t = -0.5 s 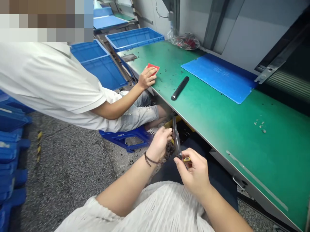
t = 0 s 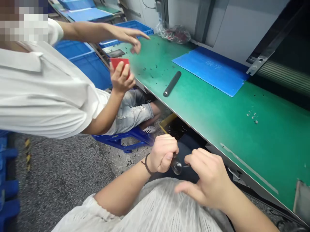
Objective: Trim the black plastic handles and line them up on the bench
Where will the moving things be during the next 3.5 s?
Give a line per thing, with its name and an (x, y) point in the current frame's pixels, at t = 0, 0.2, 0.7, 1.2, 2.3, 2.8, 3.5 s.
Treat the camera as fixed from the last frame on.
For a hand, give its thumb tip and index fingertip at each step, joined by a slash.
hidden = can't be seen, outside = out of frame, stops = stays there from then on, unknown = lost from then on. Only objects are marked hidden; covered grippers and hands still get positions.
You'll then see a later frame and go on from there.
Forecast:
yellow utility knife: (194, 165) (207, 164) (220, 161) (209, 148) (214, 156) (206, 163) (204, 165)
black plastic handle: (172, 157) (175, 158) (180, 156) (180, 163) (185, 154) (182, 142) (171, 133)
left hand: (173, 154)/(174, 159) (176, 157)/(177, 160) (179, 146)/(179, 159) (184, 142)/(185, 159) (188, 129)/(189, 146) (181, 116)/(184, 135) (165, 106)/(171, 118)
right hand: (174, 189)/(187, 169) (171, 186)/(191, 173) (179, 165)/(193, 161) (195, 153)/(201, 149) (181, 163)/(194, 160) (169, 178)/(187, 171) (174, 168)/(183, 166)

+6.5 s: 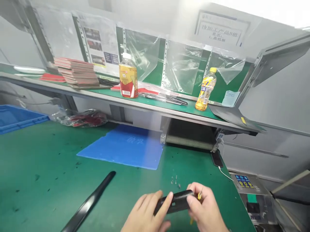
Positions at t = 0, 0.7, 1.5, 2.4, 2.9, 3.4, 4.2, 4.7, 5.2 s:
yellow utility knife: (196, 205) outside outside (130, 199) (146, 181) (142, 201) (143, 215) (140, 230) outside
black plastic handle: (172, 202) outside outside hidden hidden outside (112, 221) (102, 216) outside
right hand: (189, 189)/(192, 197) outside outside (109, 223)/(124, 208) (106, 221)/(137, 199) outside/(134, 222) outside outside outside

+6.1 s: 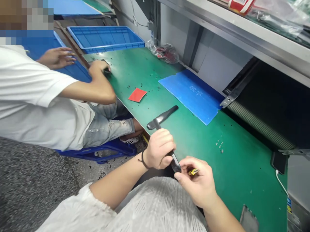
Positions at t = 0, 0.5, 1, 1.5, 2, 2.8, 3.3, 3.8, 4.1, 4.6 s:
yellow utility knife: (193, 172) (197, 169) (202, 161) (216, 164) (206, 162) (214, 160) (225, 157) (212, 162) (210, 166) (204, 172)
black plastic handle: (168, 146) (165, 149) (166, 152) (177, 156) (179, 162) (178, 167) (180, 170) (182, 164) (186, 159) (182, 150)
left hand: (174, 160)/(173, 152) (168, 147)/(166, 154) (173, 151)/(168, 157) (177, 148)/(175, 161) (179, 164)/(174, 165) (183, 149)/(181, 163) (187, 153)/(183, 168) (188, 138)/(184, 155) (190, 133)/(187, 152) (185, 120)/(183, 140)
right hand: (177, 171)/(179, 171) (191, 166)/(184, 166) (167, 179)/(187, 174) (178, 167)/(189, 162) (183, 175)/(193, 166) (196, 159)/(197, 159) (191, 156)/(205, 162) (181, 171)/(193, 166) (182, 173)/(192, 170) (166, 191)/(186, 177)

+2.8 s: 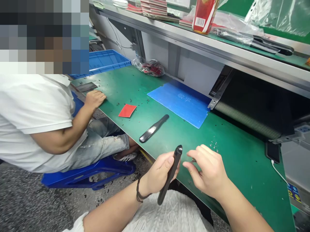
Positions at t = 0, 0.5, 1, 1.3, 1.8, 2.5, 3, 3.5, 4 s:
yellow utility knife: (203, 160) (212, 155) (202, 163) (201, 167) (197, 174) (194, 178) (180, 166) (189, 188) (193, 180)
black plastic handle: (170, 174) (172, 177) (174, 170) (176, 164) (172, 156) (158, 144) (147, 145) (161, 161) (164, 164)
left hand: (173, 155)/(174, 170) (177, 159)/(176, 174) (175, 144)/(176, 161) (176, 138)/(178, 158) (171, 127)/(173, 146) (147, 123)/(155, 131) (134, 126)/(142, 134) (170, 170)/(170, 162) (170, 168)/(167, 172)
right hand: (186, 162)/(188, 163) (179, 160)/(195, 164) (172, 177)/(187, 170) (174, 179)/(186, 175) (161, 201)/(182, 184) (167, 183)/(176, 177) (173, 172)/(172, 155) (175, 182)/(176, 179) (168, 205)/(183, 189)

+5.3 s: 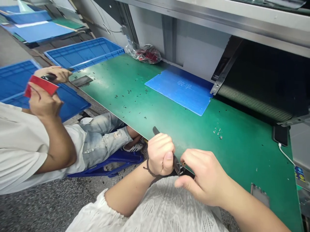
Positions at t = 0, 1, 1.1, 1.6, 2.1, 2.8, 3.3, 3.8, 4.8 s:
yellow utility knife: (196, 165) (208, 157) (212, 155) (218, 158) (218, 154) (230, 147) (220, 153) (223, 149) (275, 104)
black plastic handle: (168, 151) (169, 148) (170, 150) (171, 150) (180, 167) (182, 167) (181, 168) (184, 162) hidden
left hand: (170, 152)/(170, 159) (176, 143)/(172, 155) (177, 144)/(173, 156) (181, 143)/(174, 157) (193, 150)/(187, 165) (195, 155)/(186, 170) (193, 147)/(189, 165) (195, 159)/(185, 166) unknown
right hand: (175, 184)/(188, 174) (180, 178)/(194, 166) (178, 174)/(195, 166) (182, 168)/(200, 168) (196, 157)/(201, 162) (193, 166)/(212, 158) (194, 162)/(206, 167) (200, 164)/(207, 159) (265, 102)/(276, 98)

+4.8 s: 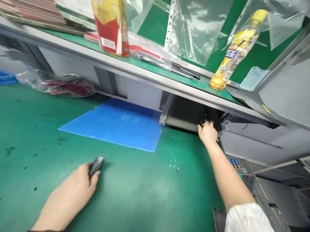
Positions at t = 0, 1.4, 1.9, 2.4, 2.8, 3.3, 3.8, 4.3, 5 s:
yellow utility knife: (204, 126) outside outside hidden outside outside outside outside outside
right hand: (199, 126)/(204, 122) outside outside unknown

